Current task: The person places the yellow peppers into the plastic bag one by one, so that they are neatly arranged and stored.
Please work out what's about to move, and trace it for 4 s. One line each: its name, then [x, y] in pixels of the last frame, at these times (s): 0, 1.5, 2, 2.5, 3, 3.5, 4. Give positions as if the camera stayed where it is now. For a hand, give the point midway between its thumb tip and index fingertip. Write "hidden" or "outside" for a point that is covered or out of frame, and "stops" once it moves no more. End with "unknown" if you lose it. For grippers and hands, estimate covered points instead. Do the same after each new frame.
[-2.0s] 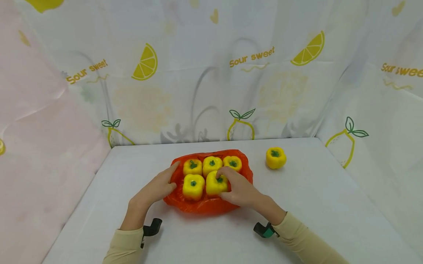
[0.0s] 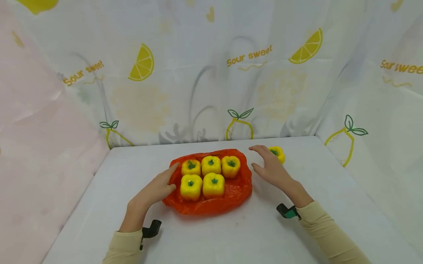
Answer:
yellow bell pepper: [276, 155] [273, 157] [272, 160] [267, 158] [256, 154] [238, 169] [236, 180]
right hand: [248, 157] [270, 158] [270, 160] [264, 158] [252, 155] [235, 172] [234, 184]

